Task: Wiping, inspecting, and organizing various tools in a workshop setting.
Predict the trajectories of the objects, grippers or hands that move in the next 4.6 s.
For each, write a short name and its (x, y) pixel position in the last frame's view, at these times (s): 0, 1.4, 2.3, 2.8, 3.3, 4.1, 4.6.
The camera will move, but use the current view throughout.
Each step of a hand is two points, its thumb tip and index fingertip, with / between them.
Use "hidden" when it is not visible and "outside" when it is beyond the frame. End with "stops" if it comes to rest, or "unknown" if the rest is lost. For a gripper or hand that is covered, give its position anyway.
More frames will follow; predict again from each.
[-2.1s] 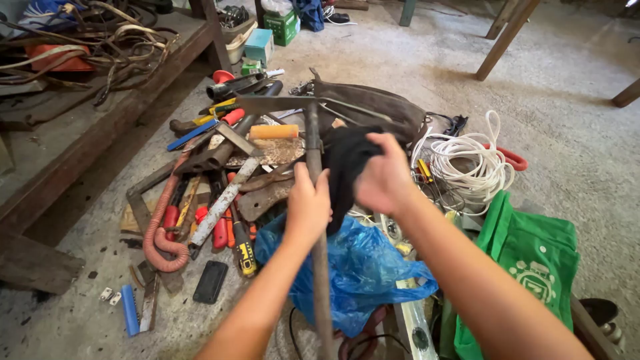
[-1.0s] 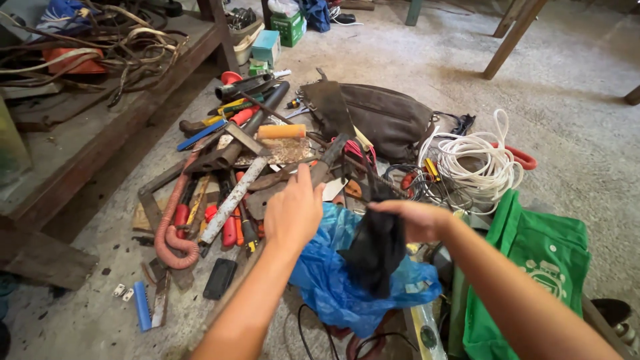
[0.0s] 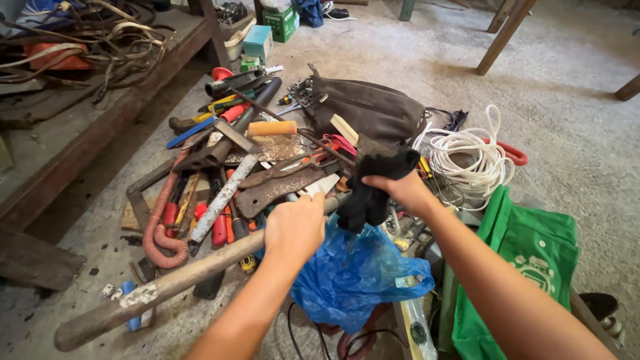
hand hoe with wooden handle: (255, 242) (244, 218) (230, 213) (236, 208) (250, 203) (262, 205) (241, 204)
black cloth: (372, 188) (389, 200) (398, 189) (390, 215) (408, 185) (384, 169) (370, 163)
left hand: (325, 220)/(314, 207) (303, 202)/(301, 200) (284, 192)/(288, 180) (288, 196)/(289, 183) (286, 196)/(285, 179) (293, 205)/(298, 201) (297, 211)/(301, 206)
right hand: (366, 182)/(367, 172) (381, 147)/(387, 145) (395, 143)/(384, 144) (359, 189)/(359, 179) (435, 151)/(409, 152) (394, 131)/(375, 138) (342, 166)/(351, 168)

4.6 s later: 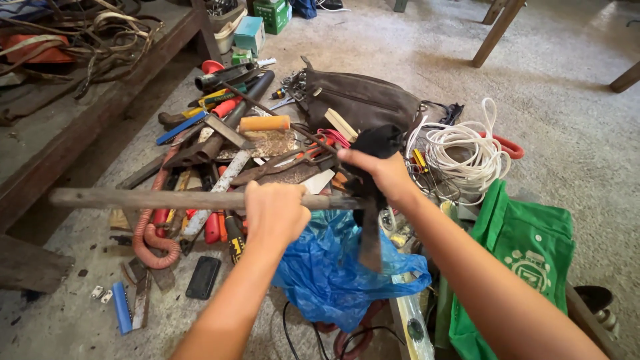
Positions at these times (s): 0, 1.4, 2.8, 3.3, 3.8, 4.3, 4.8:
hand hoe with wooden handle: (240, 200) (270, 199) (256, 189) (259, 184) (299, 171) (302, 182) (347, 168)
black cloth: (372, 155) (347, 205) (362, 214) (363, 221) (364, 154) (330, 178) (383, 157)
left hand: (297, 205)/(301, 201) (289, 199)/(299, 184) (276, 187)/(277, 177) (279, 184)/(279, 170) (318, 161)/(301, 169) (317, 179)/(300, 175) (329, 217)/(316, 211)
right hand: (344, 159)/(352, 161) (368, 130)/(351, 149) (362, 138)/(350, 152) (368, 145)/(359, 156) (420, 124)/(387, 114) (319, 154)/(315, 142) (401, 105)/(388, 106)

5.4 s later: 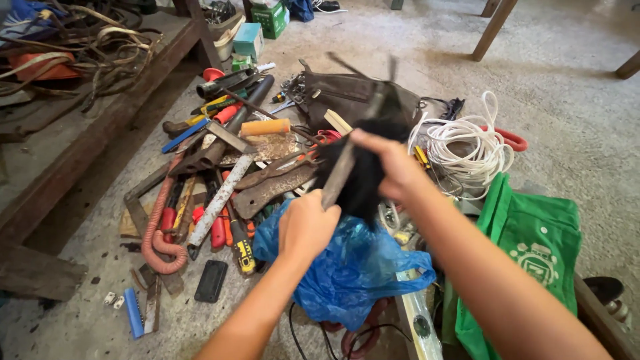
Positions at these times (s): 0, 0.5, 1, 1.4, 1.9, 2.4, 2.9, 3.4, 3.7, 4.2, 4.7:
hand hoe with wooden handle: (345, 165) (352, 145) (343, 163) (303, 190) (283, 191) (285, 175) (256, 89) outside hidden hidden hidden
black cloth: (364, 170) (361, 170) (351, 187) (323, 196) (370, 176) (376, 190) (384, 210) hidden hidden hidden hidden
left hand: (335, 207)/(322, 206) (332, 211)/(322, 208) (327, 202)/(312, 214) (287, 155)/(293, 171) (239, 154)/(249, 166) (247, 143)/(264, 157) (209, 57)/(224, 82) outside unknown
right hand: (356, 134)/(347, 140) (356, 122)/(349, 126) (332, 160)/(334, 160) (308, 212)/(309, 195) (342, 177)/(360, 185) (313, 197)/(315, 201) (305, 127)/(307, 117) outside unknown

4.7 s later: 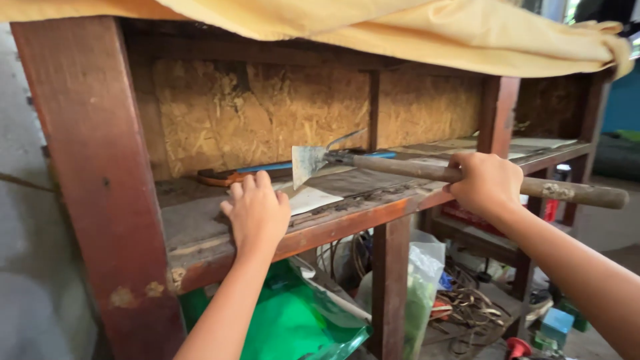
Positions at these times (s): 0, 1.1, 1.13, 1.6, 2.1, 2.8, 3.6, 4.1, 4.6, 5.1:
hand hoe with wooden handle: (440, 173) (363, 148) (362, 147) (346, 138) (325, 141) (315, 140) (308, 149) (277, 174) (271, 173) (267, 169)
left hand: (279, 194)/(264, 185) (269, 176)/(263, 174) (268, 175)/(263, 173) (268, 169)/(247, 173) (264, 170)/(251, 176) (256, 170)/(247, 171) (254, 172)/(242, 170) (256, 174)/(243, 168) (256, 175)/(244, 169) (259, 174)/(248, 170)
right hand: (448, 188)/(452, 172) (386, 153)/(388, 142) (384, 152)/(386, 142) (367, 141)/(366, 133) (344, 146)/(345, 141) (330, 147)/(335, 142) (308, 141)/(310, 153) (281, 166)/(286, 179) (287, 177)/(289, 174) (293, 177)/(290, 168)

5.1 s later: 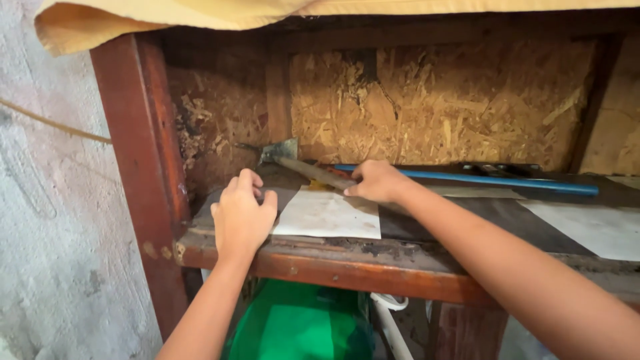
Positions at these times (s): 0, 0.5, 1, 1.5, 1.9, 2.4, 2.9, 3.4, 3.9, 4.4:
left hand: (269, 194)/(257, 186) (276, 199)/(272, 200) (324, 253)/(318, 246) outside outside outside outside unknown
right hand: (347, 194)/(354, 181) (336, 216)/(342, 210) (400, 278)/(411, 254) outside unknown

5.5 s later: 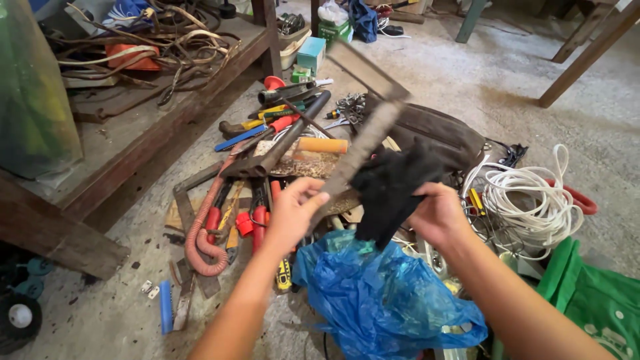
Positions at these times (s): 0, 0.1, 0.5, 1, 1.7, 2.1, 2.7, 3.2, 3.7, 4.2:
black cloth: (392, 190) (412, 181) (392, 187) (411, 184) (399, 210) (383, 215) (382, 220) (381, 221) (385, 227) (365, 216)
metal try square: (365, 142) (348, 133) (391, 137) (405, 149) (365, 169) (348, 191) (357, 197) (343, 190) (333, 185) (347, 194)
left hand: (327, 198)/(327, 188) (319, 192)/(319, 185) (345, 189)/(344, 180) (359, 210)/(360, 200) (306, 169)/(260, 132) (326, 183)/(311, 184) (340, 187)/(324, 192) (313, 173)/(304, 185) (297, 171)/(290, 184) (331, 184)/(319, 189)
right hand: (419, 188)/(408, 172) (443, 179)/(427, 160) (416, 166)/(399, 156) (420, 148)/(413, 142) (369, 175)/(370, 179) (357, 208)/(358, 203) (356, 200)/(356, 192) (354, 213)/(359, 213) (359, 223)/(369, 219) (362, 197)/(356, 191)

